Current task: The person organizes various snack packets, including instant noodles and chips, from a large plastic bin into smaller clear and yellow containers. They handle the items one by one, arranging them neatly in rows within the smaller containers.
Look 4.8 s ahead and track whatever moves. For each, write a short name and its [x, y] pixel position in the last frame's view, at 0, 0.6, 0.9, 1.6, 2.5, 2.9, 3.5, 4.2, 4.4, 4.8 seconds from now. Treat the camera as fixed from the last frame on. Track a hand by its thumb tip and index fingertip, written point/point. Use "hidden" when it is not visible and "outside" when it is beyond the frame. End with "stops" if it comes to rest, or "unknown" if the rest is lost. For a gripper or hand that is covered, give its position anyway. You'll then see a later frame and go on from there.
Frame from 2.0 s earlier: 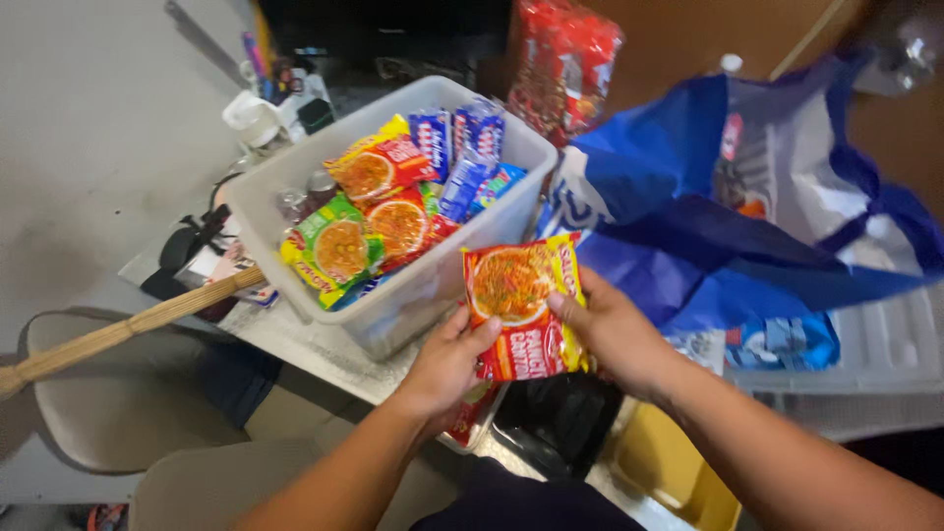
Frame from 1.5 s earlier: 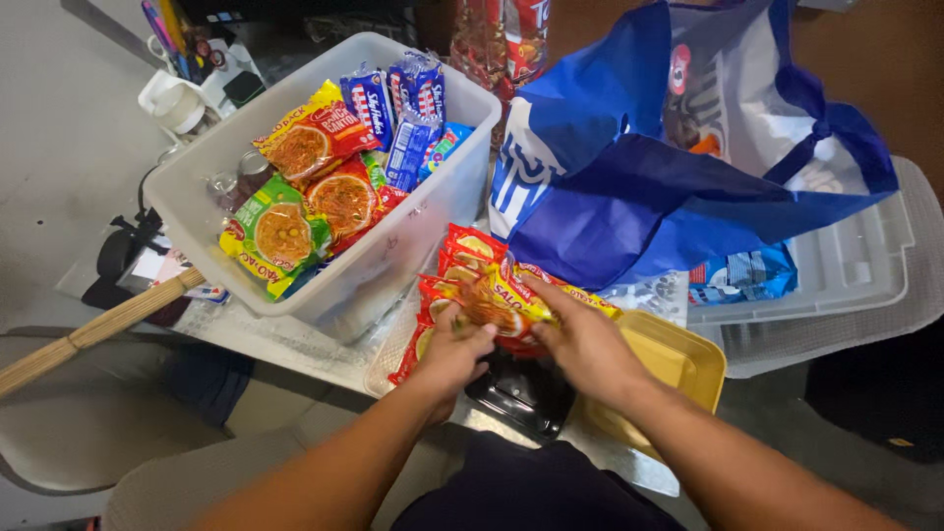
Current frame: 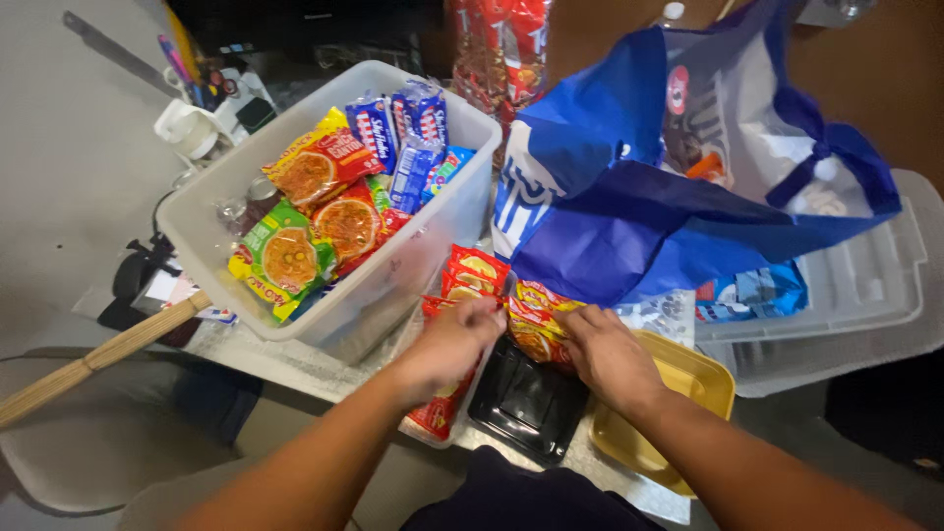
red and yellow Pancit Canton noodle pack: [541, 324] [509, 345] [534, 333] stops
red and yellow Pancit Canton noodle pack: [322, 162] [322, 162] [309, 172] [284, 211] [536, 285] [534, 351] [530, 363] [535, 367] [537, 373] [528, 374]
left hand: [500, 325]/[496, 311] [321, 194]/[325, 202] [299, 185]/[314, 191] [230, 236]/[262, 239] [477, 263]/[483, 264] [493, 351]/[484, 344] [518, 402]/[521, 357] [395, 216]/[395, 204] [333, 208]/[339, 203] [331, 213]/[343, 209]
right hand: [566, 344]/[556, 311] [484, 298]/[477, 268] [406, 244]/[392, 215] [330, 172]/[316, 178] [585, 289]/[586, 258] [568, 377]/[564, 346] [559, 365]/[562, 346] [579, 346]/[580, 334] [576, 346]/[577, 335] [548, 349]/[548, 336]

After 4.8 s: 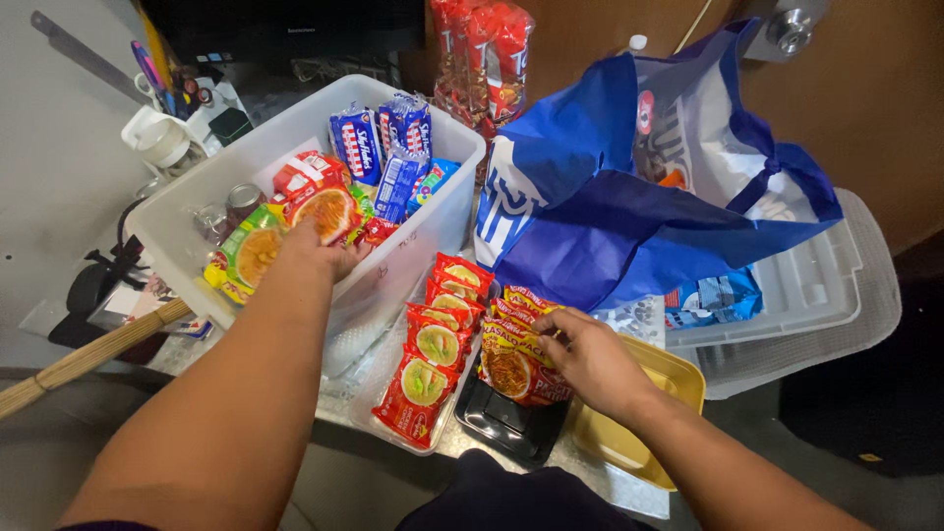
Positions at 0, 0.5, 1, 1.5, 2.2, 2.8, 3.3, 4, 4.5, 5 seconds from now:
red and yellow Pancit Canton noodle pack: [522, 364] [529, 331] [529, 331] [529, 331] [529, 331] [529, 331] [529, 331] hidden hidden hidden
red and yellow Pancit Canton noodle pack: [325, 211] [356, 177] [475, 282] [516, 360] [521, 370] [527, 364] [515, 356] [491, 348] [516, 385] [516, 385]
red and yellow Pancit Canton noodle pack: hidden hidden [367, 232] [367, 232] [367, 232] [367, 232] [367, 232] [370, 229] [366, 219] [386, 193]
left hand: [316, 211]/[328, 207] [314, 195]/[328, 176] [438, 259]/[458, 252] [486, 359]/[485, 346] [510, 431]/[511, 410] [498, 450]/[481, 437] [492, 412]/[489, 413] [374, 245]/[363, 241] [349, 211]/[337, 208] [318, 182]/[333, 175]
right hand: [541, 339]/[540, 328] [518, 279]/[516, 261] [516, 285]/[513, 248] [546, 378]/[553, 354] [549, 390]/[548, 359] [525, 419]/[499, 373] [514, 409]/[491, 377] [486, 357]/[471, 331] [469, 321]/[462, 306] [462, 262]/[462, 236]

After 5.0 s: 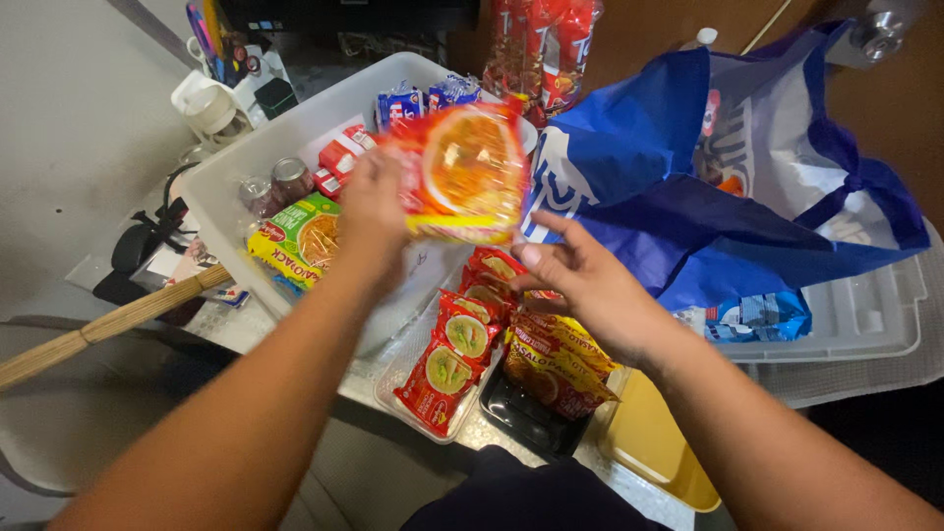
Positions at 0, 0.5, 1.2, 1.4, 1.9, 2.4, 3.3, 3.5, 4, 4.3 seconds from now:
red and yellow Pancit Canton noodle pack: [454, 173] [535, 244] [559, 323] [552, 321] [565, 309] [603, 284] [576, 319] [573, 321] [595, 281] [576, 318]
left hand: [389, 154]/[403, 149] [497, 243]/[490, 226] [513, 273]/[526, 286] [493, 263]/[505, 275] [497, 257]/[516, 270] [537, 308]/[540, 300] [528, 287]/[547, 299] [520, 291]/[545, 296] [533, 312]/[544, 306] [492, 321]/[494, 312]
right hand: [532, 253]/[530, 225] [608, 264]/[604, 264] [603, 275]/[588, 284] [607, 280]/[591, 290] [644, 254]/[632, 280] [691, 238]/[672, 264] [640, 259]/[629, 275] [646, 267]/[644, 277] [608, 305]/[597, 292] [595, 348]/[598, 315]

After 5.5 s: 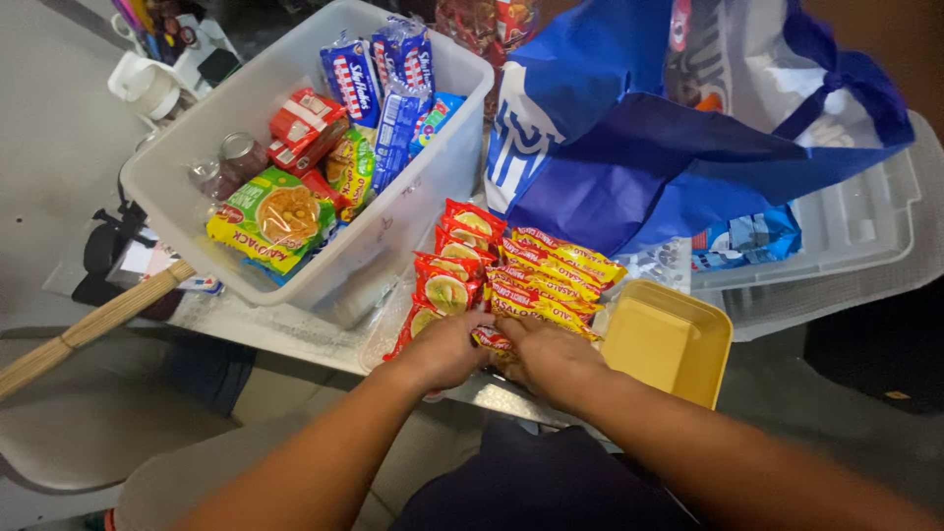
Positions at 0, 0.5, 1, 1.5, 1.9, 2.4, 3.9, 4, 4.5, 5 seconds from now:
red and yellow Pancit Canton noodle pack: [509, 333] [518, 352] stops
left hand: [483, 355]/[486, 324] [478, 289]/[477, 266] [487, 257]/[490, 253] [494, 250]/[497, 244] [491, 245]/[493, 242] [495, 244]/[506, 234] [482, 299]/[479, 289] [481, 295]/[476, 289] [478, 340]/[476, 325] [400, 286]/[401, 272]
right hand: [492, 359]/[499, 321] [574, 317]/[580, 297] [603, 292]/[600, 299] [589, 301]/[592, 284] [592, 289]/[594, 286] [610, 284]/[609, 274] [583, 343]/[578, 320] [583, 341]/[582, 321] [567, 372]/[566, 356] [603, 317]/[608, 328]

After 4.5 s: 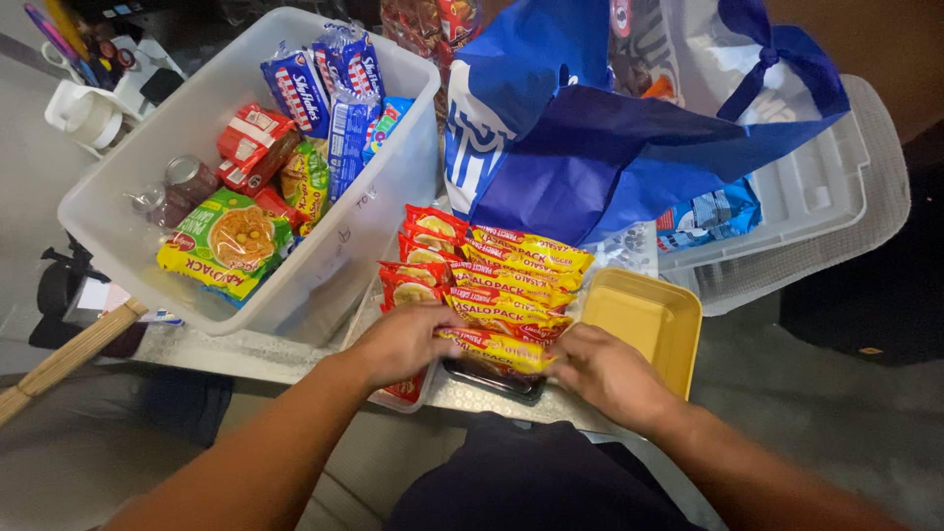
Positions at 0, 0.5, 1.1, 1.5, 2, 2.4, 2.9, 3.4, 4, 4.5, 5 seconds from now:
small red chicken noodle packet: [277, 205] [277, 205] [277, 205] [277, 205] [277, 205] [277, 205] hidden hidden [249, 117] [335, 214] [363, 270]
small red chicken noodle packet: [408, 361] [408, 361] [399, 362] [391, 327] [397, 313] [395, 324] stops
left hand: [460, 343]/[458, 327] [378, 295]/[380, 281] [414, 331]/[415, 342] [419, 313]/[423, 307] [418, 324]/[413, 316] [412, 353]/[408, 345] [332, 173]/[333, 179] [329, 202]/[324, 182] [258, 133]/[244, 126] [289, 195]/[252, 160] [331, 267]/[347, 263]
right hand: [550, 367]/[549, 352] [582, 309]/[589, 319] [494, 295]/[497, 293] [424, 283]/[415, 275] [432, 293]/[442, 292] [445, 290]/[443, 278] [519, 283]/[516, 271] [530, 286]/[528, 274] [513, 287]/[509, 274] [398, 223]/[395, 204] [401, 234]/[393, 223]

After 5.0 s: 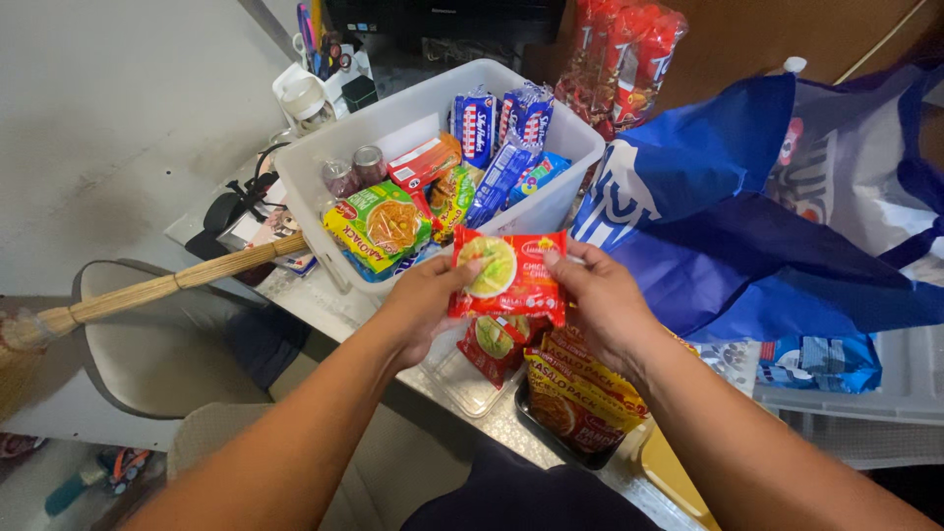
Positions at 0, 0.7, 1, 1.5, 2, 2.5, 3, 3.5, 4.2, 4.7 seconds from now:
small red chicken noodle packet: [507, 276] [461, 330] [465, 355] [482, 340] [479, 337] [481, 350] [481, 358] stops
small red chicken noodle packet: hidden hidden hidden hidden hidden hidden hidden [433, 177] [510, 241] [503, 295]
small red chicken noodle packet: [491, 345] [491, 345] [491, 345] [492, 330] [493, 315] [495, 326] [495, 326] [495, 326] hidden hidden
left hand: [476, 264]/[484, 265] [423, 301]/[447, 303] [457, 330]/[457, 339] [464, 357]/[466, 358] [494, 362]/[494, 338] [476, 350]/[468, 337] [435, 288]/[441, 265] [448, 275]/[425, 231] [518, 244]/[531, 245] [450, 283]/[460, 279]
right hand: [550, 257]/[540, 246] [520, 341]/[512, 306] [495, 360]/[503, 304] [497, 341]/[503, 325] [505, 357]/[506, 349] [498, 256]/[496, 246] [455, 243]/[461, 241] [455, 159]/[441, 162] [546, 260]/[550, 220] [514, 300]/[537, 252]

